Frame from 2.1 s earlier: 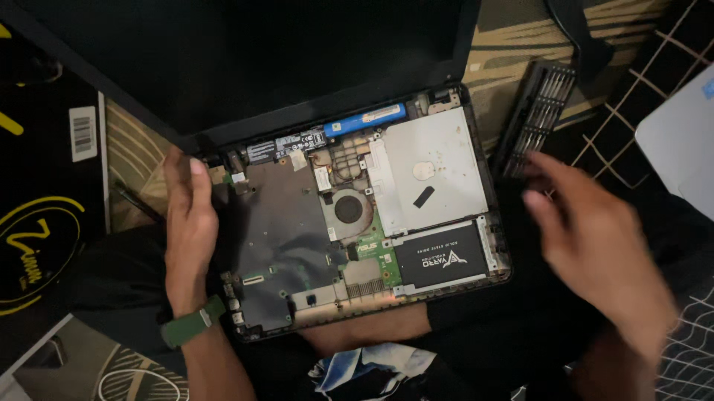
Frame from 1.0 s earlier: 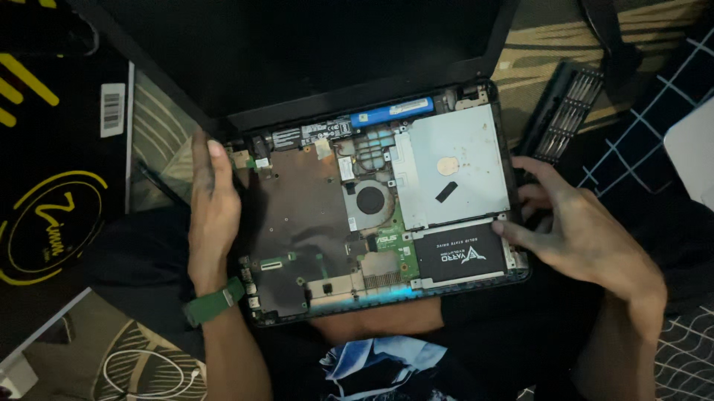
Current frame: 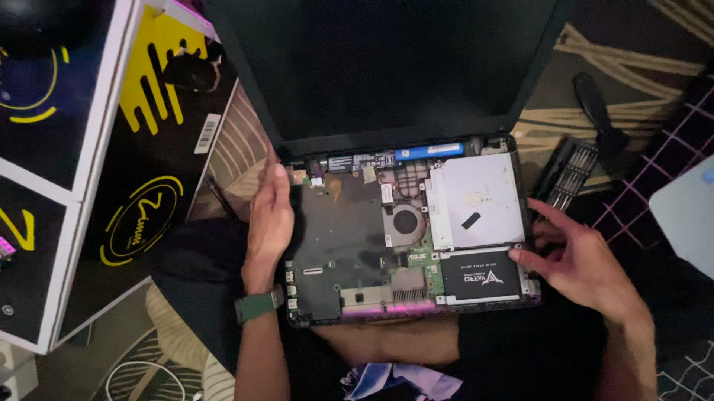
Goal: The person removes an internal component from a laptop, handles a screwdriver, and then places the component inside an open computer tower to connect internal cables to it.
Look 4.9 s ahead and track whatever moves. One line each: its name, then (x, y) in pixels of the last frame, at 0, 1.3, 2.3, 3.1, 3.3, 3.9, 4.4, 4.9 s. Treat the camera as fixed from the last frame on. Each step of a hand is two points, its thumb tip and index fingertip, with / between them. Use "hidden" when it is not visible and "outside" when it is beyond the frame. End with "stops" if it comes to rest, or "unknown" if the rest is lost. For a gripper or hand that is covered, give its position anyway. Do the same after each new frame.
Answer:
opened black laptop: (396, 173) (396, 154) (402, 129) (405, 118) (402, 122) (380, 95) (396, 102) (407, 122)
black SSD in metal bracket: (481, 275) (476, 238) (462, 218) (465, 206) (466, 208) (462, 201) (469, 206) (475, 217)
left hand: (277, 169)/(271, 147) (273, 180)/(271, 156) (289, 184)/(287, 166) (298, 178)/(290, 160) (301, 178)/(290, 160) (270, 96)/(238, 60) (259, 106)/(241, 68) (250, 116)/(260, 101)
right hand: (516, 259)/(527, 203) (509, 224)/(527, 183) (502, 211)/(521, 172) (504, 200)/(524, 162) (506, 199)/(526, 159) (494, 164)/(503, 146) (503, 169)/(518, 128) (596, 122)/(596, 94)

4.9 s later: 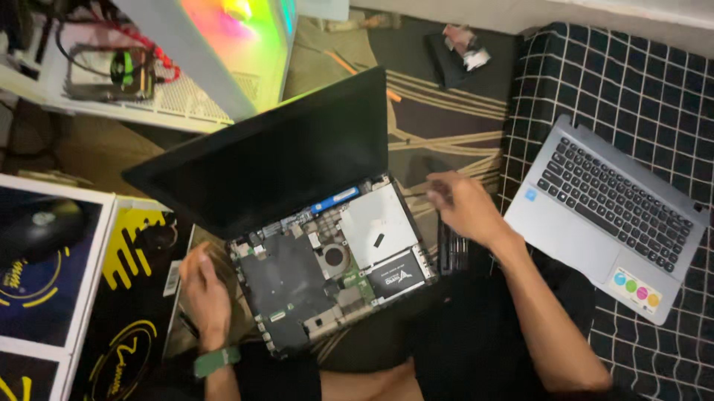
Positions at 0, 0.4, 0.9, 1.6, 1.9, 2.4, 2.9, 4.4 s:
black precision screwdriver: (189, 324) (189, 324) (189, 324) (189, 324) (189, 324) (198, 336) (213, 353) (373, 288)
left hand: (199, 257)/(207, 245) (226, 266)/(219, 253) outside outside outside (189, 327)/(206, 326) (217, 343)/(212, 339) (355, 334)/(354, 328)
right hand: (428, 196)/(425, 178) (458, 183)/(450, 172) (460, 255)/(454, 248) (444, 300)/(440, 290) (430, 307)/(424, 296) (427, 303)/(422, 291) (426, 305)/(420, 289) (380, 293)/(375, 284)

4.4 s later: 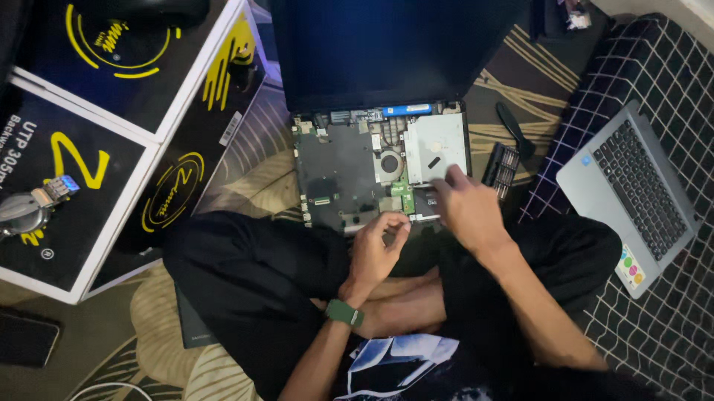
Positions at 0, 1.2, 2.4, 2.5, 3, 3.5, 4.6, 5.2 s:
black precision screwdriver: (437, 189) (422, 178) (428, 176) (426, 176) (437, 199) (450, 224) (616, 203) (598, 200)
left hand: (408, 227)/(408, 221) (405, 228)/(406, 222) (406, 229)/(408, 224) (407, 229)/(408, 223) (400, 222)/(403, 219) (403, 217)/(405, 219) (519, 165)/(511, 164) (514, 160)/(511, 152)
right hand: (439, 198)/(435, 189) (435, 187)/(423, 178) (445, 186)/(440, 186) (441, 184)/(430, 183) (441, 202)/(439, 199) (441, 229)/(436, 224) (632, 207)/(612, 199) (615, 199)/(596, 194)

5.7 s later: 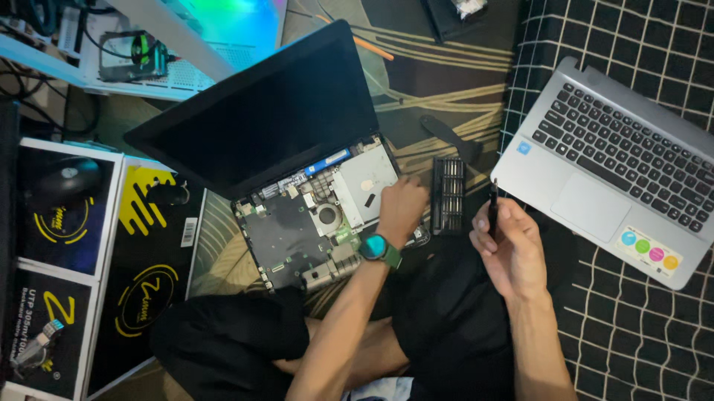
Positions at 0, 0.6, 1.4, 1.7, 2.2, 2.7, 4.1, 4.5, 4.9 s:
black SSD in metal bracket: (381, 235) (381, 235) (381, 235) (386, 235) (390, 234) (390, 233) (378, 316) (372, 320) (377, 303)
black precision screwdriver: (493, 211) (471, 207) (396, 167) (396, 167) (396, 167) (396, 167) (396, 167) (396, 167) hidden
left hand: (424, 197)/(423, 198) (440, 210)/(437, 207) (371, 284)/(366, 267) (371, 286)/(369, 269) (369, 287)/(370, 264) (370, 284)/(367, 260) (372, 337)/(370, 305) (373, 339)/(361, 304) (363, 338)/(369, 322)
right hand: (502, 206)/(485, 201) (479, 204)/(467, 198) (408, 224)/(421, 201) (404, 222)/(420, 197) (405, 222)/(418, 195) (421, 222)/(427, 219) (393, 366)/(407, 378) (419, 349)/(428, 352) (403, 305)/(406, 301)

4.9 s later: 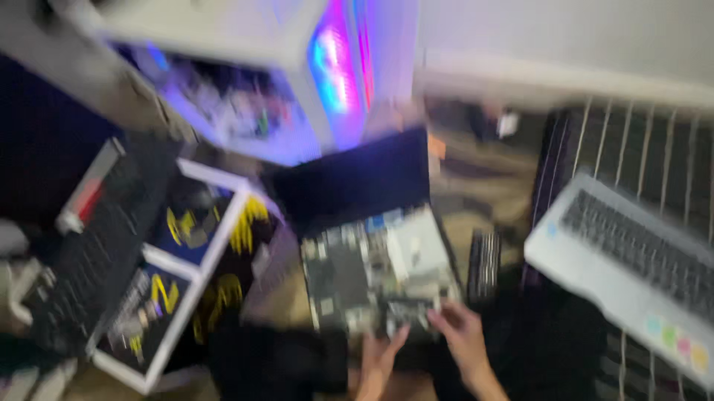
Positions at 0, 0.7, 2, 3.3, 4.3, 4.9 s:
black SSD in metal bracket: (408, 312) (436, 246) (463, 188) (397, 213) (378, 238) (382, 236)
black precision screwdriver: hidden hidden hidden hidden (454, 181) (458, 164)
right hand: (434, 318)/(436, 314) (466, 245)/(459, 234) (496, 185)/(477, 173) (430, 219)/(418, 204) (453, 187)/(459, 184) (459, 176)/(457, 165)

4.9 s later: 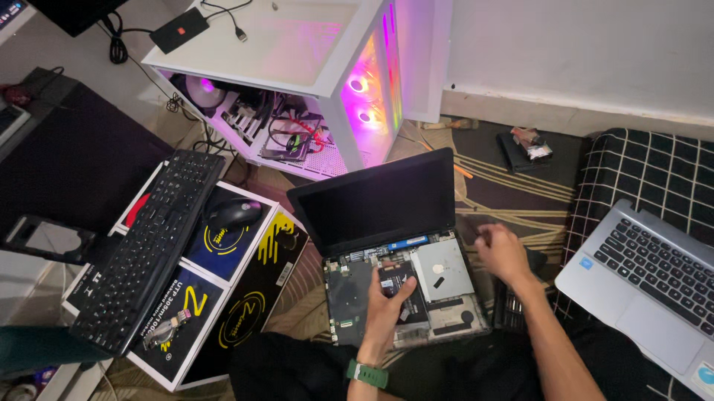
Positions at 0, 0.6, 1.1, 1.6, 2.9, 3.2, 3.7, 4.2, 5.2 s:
black SSD in metal bracket: (402, 294) (400, 299) (402, 301) (403, 302) (406, 307) (407, 308) (407, 303) (410, 304) (420, 309)
black precision screwdriver: (477, 232) (458, 294) (457, 292) (457, 292) (463, 296) (466, 299) (458, 297) (463, 299) (464, 296)
left hand: (412, 278)/(398, 265) (415, 291)/(397, 275) (418, 292)/(401, 275) (419, 292)/(402, 274) (430, 301)/(410, 280) (427, 299)/(409, 278) (431, 301)/(411, 278) (431, 299)/(413, 277) (447, 306)/(427, 284)
right hand: (478, 244)/(477, 232) (461, 294)/(455, 286) (461, 294)/(453, 284) (460, 295)/(455, 285) (459, 297)/(458, 294) (457, 302)/(459, 297) (458, 296)/(460, 304) (455, 301)/(453, 300) (445, 295)/(445, 294)

